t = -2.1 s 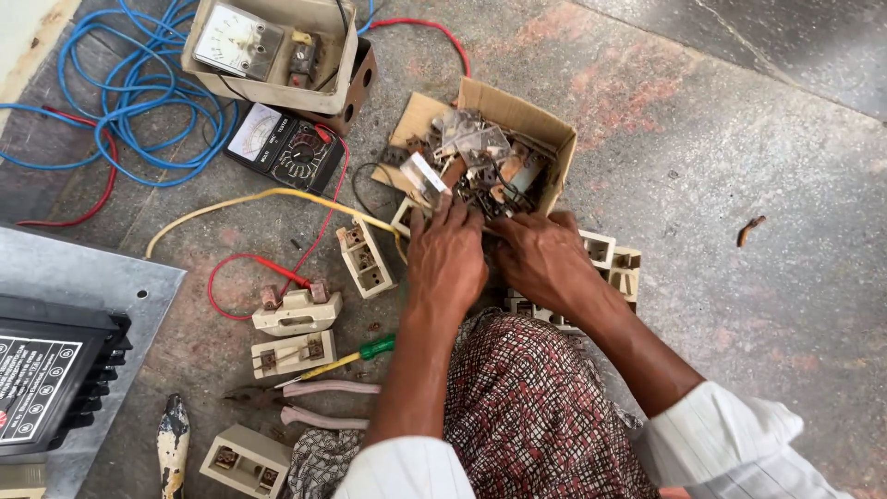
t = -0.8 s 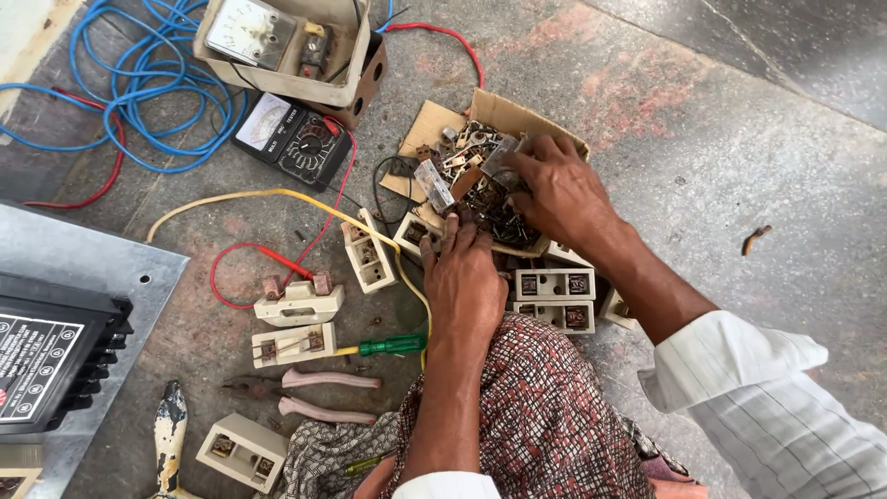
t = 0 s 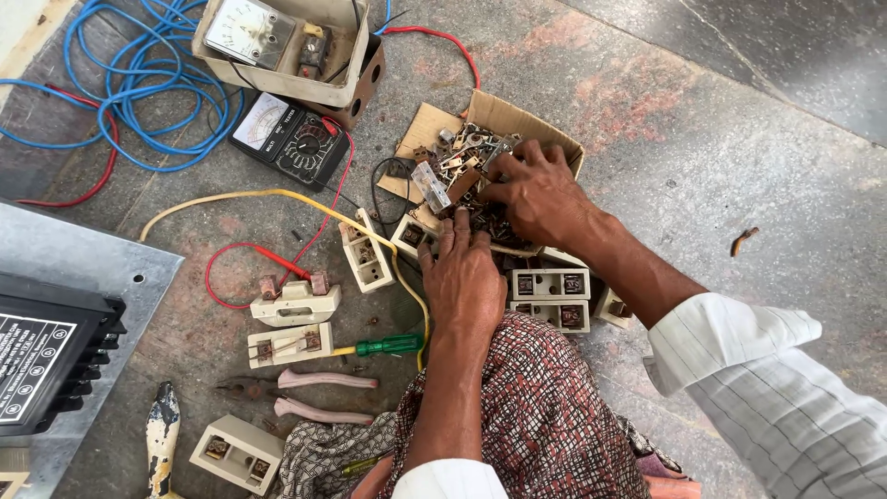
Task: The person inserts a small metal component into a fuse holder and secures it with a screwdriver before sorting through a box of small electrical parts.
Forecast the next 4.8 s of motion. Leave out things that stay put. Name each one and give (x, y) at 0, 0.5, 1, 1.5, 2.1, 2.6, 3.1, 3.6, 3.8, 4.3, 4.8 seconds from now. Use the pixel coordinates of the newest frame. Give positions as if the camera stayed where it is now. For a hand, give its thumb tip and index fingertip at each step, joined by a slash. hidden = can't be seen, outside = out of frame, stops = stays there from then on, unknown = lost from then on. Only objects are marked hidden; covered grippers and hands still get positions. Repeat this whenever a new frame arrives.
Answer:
left hand: (485, 272)/(481, 235) (481, 264)/(474, 228) (480, 257)/(470, 220) (479, 256)/(470, 217) (480, 255)/(466, 216) (477, 259)/(457, 213) (478, 255)/(455, 215) (479, 259)/(455, 222) stops
right hand: (522, 207)/(483, 196) (496, 222)/(500, 209) (498, 217)/(493, 200) (489, 219)/(484, 201) (494, 224)/(479, 199) (499, 220)/(477, 201) (492, 227)/(471, 203) (497, 227)/(477, 198) (498, 221)/(492, 194) (490, 216)/(482, 198) (487, 215)/(481, 194)

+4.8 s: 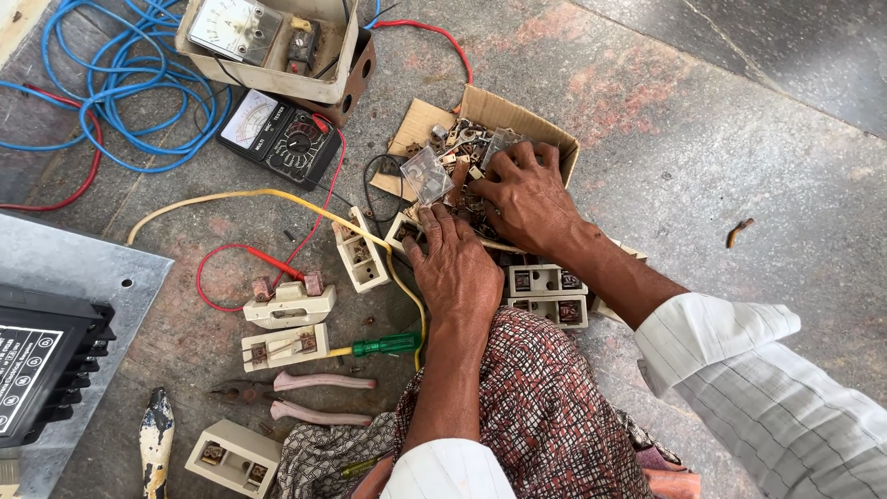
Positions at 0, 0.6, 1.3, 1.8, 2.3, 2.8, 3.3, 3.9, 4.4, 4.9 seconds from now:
small metal screws and clips: hidden hidden hidden (494, 170) (510, 156) (515, 156) (512, 148) (509, 152) (475, 227) (470, 219)
left hand: (476, 254)/(453, 219) (477, 259)/(453, 214) (478, 257)/(454, 216) (478, 254)/(452, 209) (477, 254)/(450, 209) (479, 255)/(451, 209) (482, 260)/(456, 209) (479, 258)/(451, 205) (474, 242)/(472, 217) (475, 238)/(467, 229)
right hand: (484, 211)/(478, 190) (476, 212)/(472, 199) (478, 191)/(482, 184) (498, 174)/(500, 165) (515, 161)/(513, 159) (527, 159)/(528, 160) (514, 154)/(516, 151) (510, 160)/(509, 152) (480, 226)/(475, 176) (485, 191)/(469, 179)

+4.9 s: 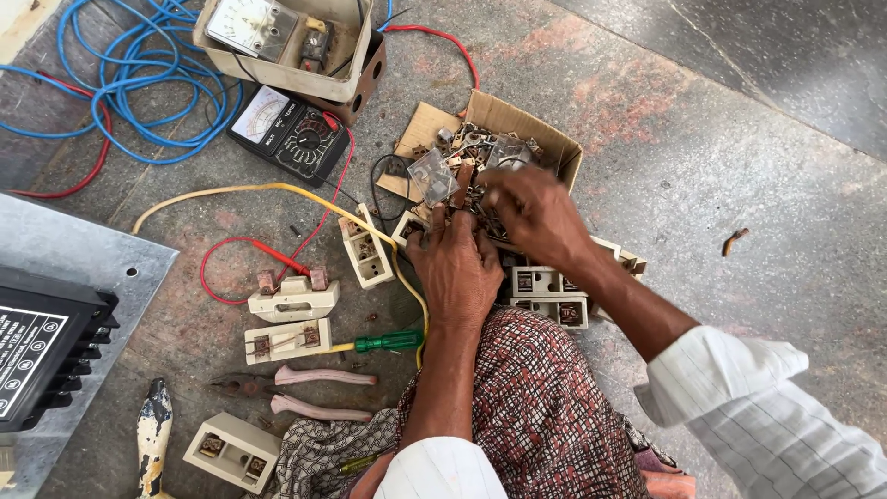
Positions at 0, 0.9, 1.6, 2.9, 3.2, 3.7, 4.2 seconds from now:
small metal screws and clips: (476, 218) (469, 203) (468, 208) (468, 208) (467, 204) (456, 245) (447, 249)
left hand: (480, 238)/(473, 228) (479, 240)/(474, 235) (480, 239)/(474, 228) (480, 241)/(472, 221) (479, 242)/(474, 231) (467, 241)/(456, 222) (457, 244)/(450, 225)
right hand: (492, 192)/(476, 179) (494, 198)/(505, 191) (492, 199)/(498, 186) (484, 203)/(479, 181) (485, 212)/(485, 194) (491, 192)/(473, 176) (473, 220)/(464, 202)

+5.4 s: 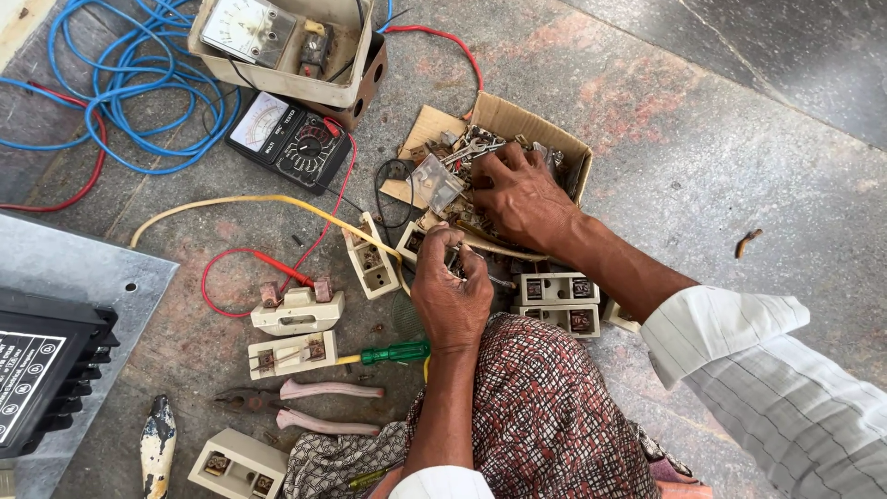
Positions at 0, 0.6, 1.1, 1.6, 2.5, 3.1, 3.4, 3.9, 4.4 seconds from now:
clear plastic cover: (435, 183) (435, 183) (435, 183) (435, 183) (433, 181) (453, 151) (455, 153) (458, 155) (465, 151)
right hand: (491, 210)/(475, 202) (495, 222)/(488, 211) (507, 221)/(491, 213) (504, 216)/(497, 208) (459, 210)/(443, 183) (475, 198)/(463, 184) (480, 211)/(463, 203) (477, 217)/(456, 196) (478, 222)/(456, 201)

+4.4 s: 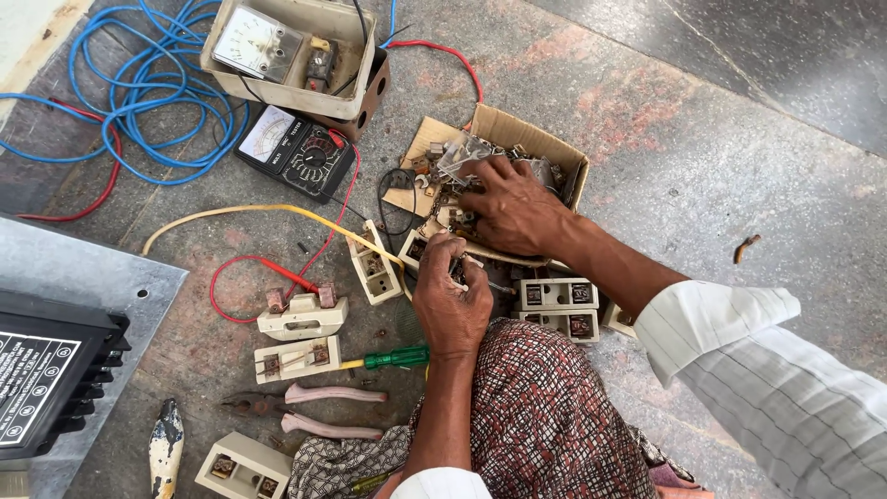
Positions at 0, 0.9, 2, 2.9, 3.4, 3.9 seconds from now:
clear plastic cover: (463, 158) (470, 165) (467, 187) stops
left hand: (469, 261)/(458, 242) (467, 258)/(457, 241) (474, 214)/(472, 199) (469, 208)/(470, 200) stops
right hand: (477, 227)/(455, 207) (482, 216)/(477, 171) (527, 171)/(524, 159) (519, 147)/(514, 151) (528, 154)/(528, 166) (518, 154)/(521, 168)

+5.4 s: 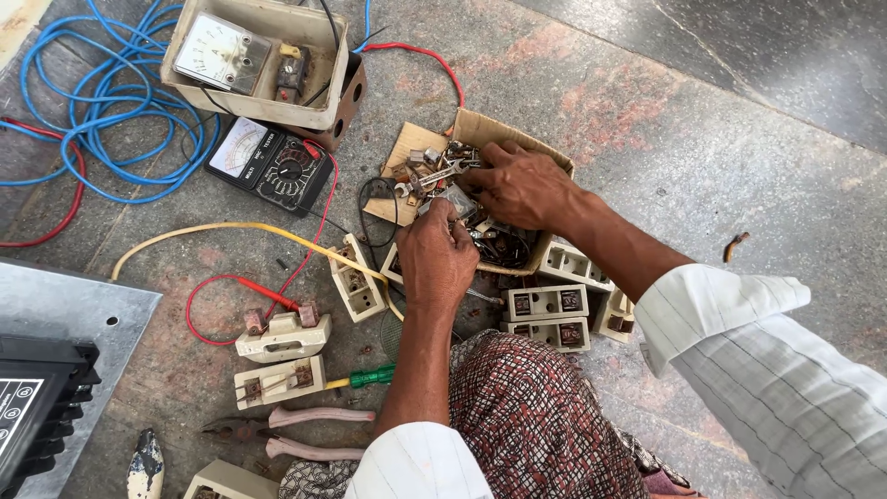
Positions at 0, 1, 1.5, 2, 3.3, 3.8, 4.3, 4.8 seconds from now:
right hand: (484, 196)/(461, 174) (462, 179)/(452, 172) (478, 166)/(465, 165) (466, 174)/(463, 176) (478, 168)/(469, 171) (460, 173)/(447, 177) (475, 157)/(474, 178) (475, 160)/(482, 185)

